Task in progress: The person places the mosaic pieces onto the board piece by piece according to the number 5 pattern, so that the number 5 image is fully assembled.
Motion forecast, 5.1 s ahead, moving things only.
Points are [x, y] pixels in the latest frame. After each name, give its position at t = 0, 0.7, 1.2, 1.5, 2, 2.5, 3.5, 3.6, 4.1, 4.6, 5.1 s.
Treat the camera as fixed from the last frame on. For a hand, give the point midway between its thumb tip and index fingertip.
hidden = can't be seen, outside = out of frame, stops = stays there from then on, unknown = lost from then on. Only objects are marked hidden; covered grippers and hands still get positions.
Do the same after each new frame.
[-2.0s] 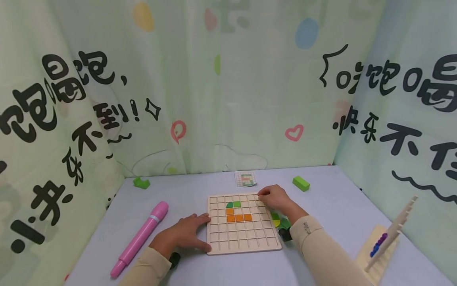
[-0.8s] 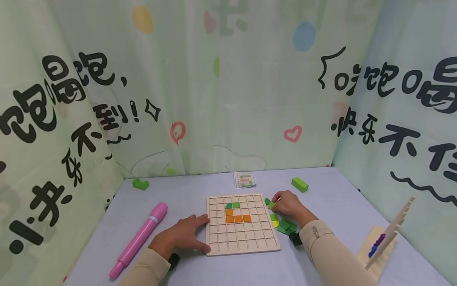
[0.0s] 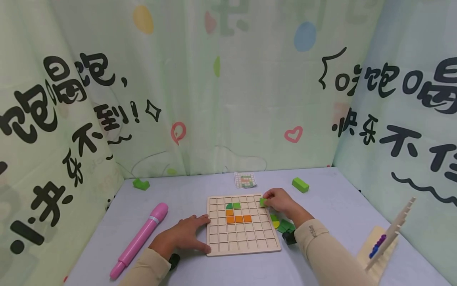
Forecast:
light green square tile: [263, 203] [248, 204] stops
light green square tile: [275, 218] [275, 218] [275, 218] [275, 218] [275, 218] [275, 218] [274, 217] [274, 217] [275, 216] [268, 208] [256, 204]
right hand: [269, 199] [254, 200] [251, 200] [251, 201] [256, 199] [271, 206] [279, 216] [280, 216] [280, 212] [274, 205] [262, 200]

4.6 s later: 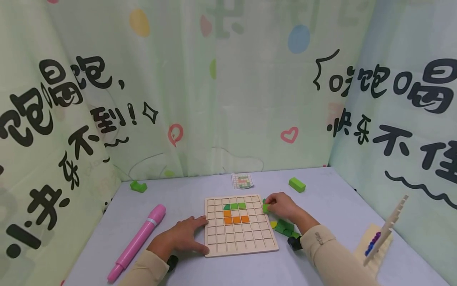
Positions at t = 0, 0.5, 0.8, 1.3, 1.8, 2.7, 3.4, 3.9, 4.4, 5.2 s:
light green square tile: [266, 208] [253, 204] [250, 204] stops
yellow quarter-circle tile: [273, 224] [273, 224] [273, 224] [273, 224] [273, 224] [273, 224] [275, 224] [273, 218] [263, 212] [253, 218]
right hand: [271, 205] [259, 200] [256, 200] [256, 200] [257, 200] [275, 216] [279, 224] [277, 218] [268, 212] [258, 214]

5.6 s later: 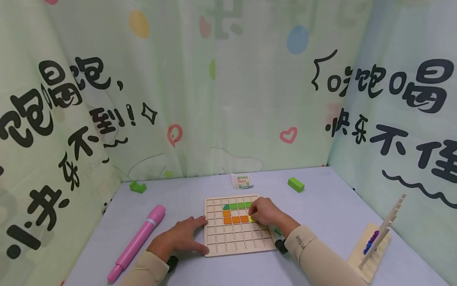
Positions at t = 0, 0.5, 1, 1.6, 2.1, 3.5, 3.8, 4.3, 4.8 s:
medium green square tile: hidden hidden [283, 224] [282, 223] [283, 222] [253, 225] stops
right hand: [257, 215] [267, 209] [280, 207] [287, 221] [288, 221] [260, 221] [260, 222] [263, 221] [284, 226]

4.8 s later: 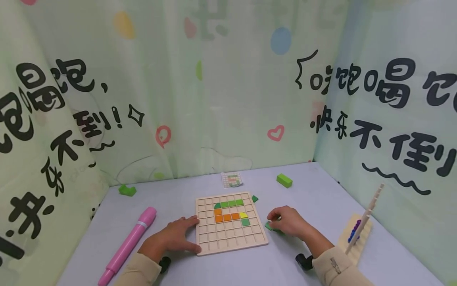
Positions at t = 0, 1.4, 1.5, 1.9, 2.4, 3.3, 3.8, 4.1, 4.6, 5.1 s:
right hand: [274, 220] [260, 224] [257, 224] [253, 224] [253, 226] [260, 202] [260, 196] [262, 198] [265, 200] [263, 203]

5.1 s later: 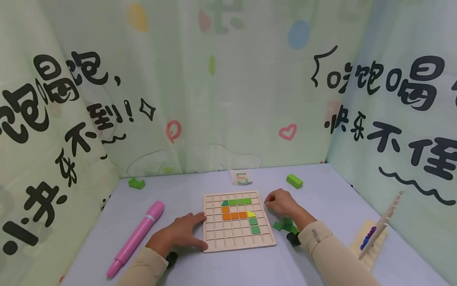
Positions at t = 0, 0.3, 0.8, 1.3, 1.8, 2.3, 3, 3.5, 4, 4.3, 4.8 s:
dark green quarter-circle tile: [266, 203] [264, 213] [260, 229] [257, 237] stops
medium green square tile: [278, 226] [278, 226] [278, 226] [278, 226] [278, 226] [278, 226] [278, 226] [275, 225] [271, 218] [254, 229] [247, 237]
right hand: [271, 203] [271, 212] [266, 227] [263, 234] [263, 234] [263, 233] [287, 222] [283, 224] [276, 217] [262, 227] [254, 234]

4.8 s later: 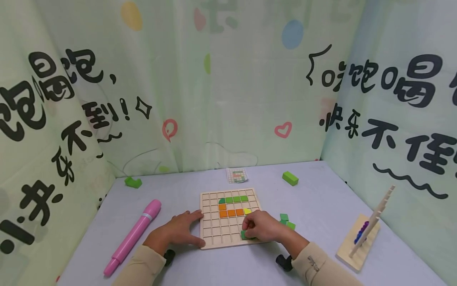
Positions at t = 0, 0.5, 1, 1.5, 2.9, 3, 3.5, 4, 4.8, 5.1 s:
medium green square tile: [284, 217] [284, 217] [284, 217] [284, 217] [278, 214] [272, 215] [245, 230] [235, 236] stops
right hand: [251, 231] [250, 233] [259, 224] [285, 215] [283, 212] [278, 213] [252, 227] [243, 232] [243, 232] [257, 227]

